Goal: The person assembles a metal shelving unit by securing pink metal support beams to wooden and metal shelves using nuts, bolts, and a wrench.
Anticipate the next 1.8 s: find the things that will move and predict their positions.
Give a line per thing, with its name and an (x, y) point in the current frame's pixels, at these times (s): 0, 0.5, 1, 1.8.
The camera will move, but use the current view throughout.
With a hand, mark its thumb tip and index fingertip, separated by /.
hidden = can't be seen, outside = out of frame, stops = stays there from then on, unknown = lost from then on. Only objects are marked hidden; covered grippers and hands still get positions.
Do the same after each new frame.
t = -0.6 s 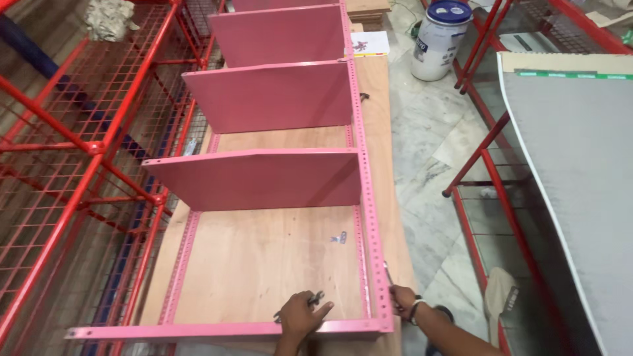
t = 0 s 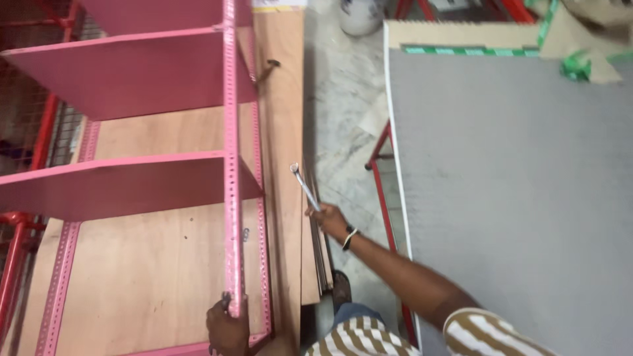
silver ring-end wrench: (309, 193) (296, 227) (296, 200) (471, 104)
dark open-end wrench: (226, 303) (290, 261) (313, 215) (466, 118)
left hand: (244, 300)/(226, 303) (273, 245)/(286, 236) (274, 220)/(278, 208) (242, 261)/(230, 272)
right hand: (312, 215)/(307, 214) (307, 249)/(296, 249) (312, 211)/(302, 208) (468, 127)/(476, 130)

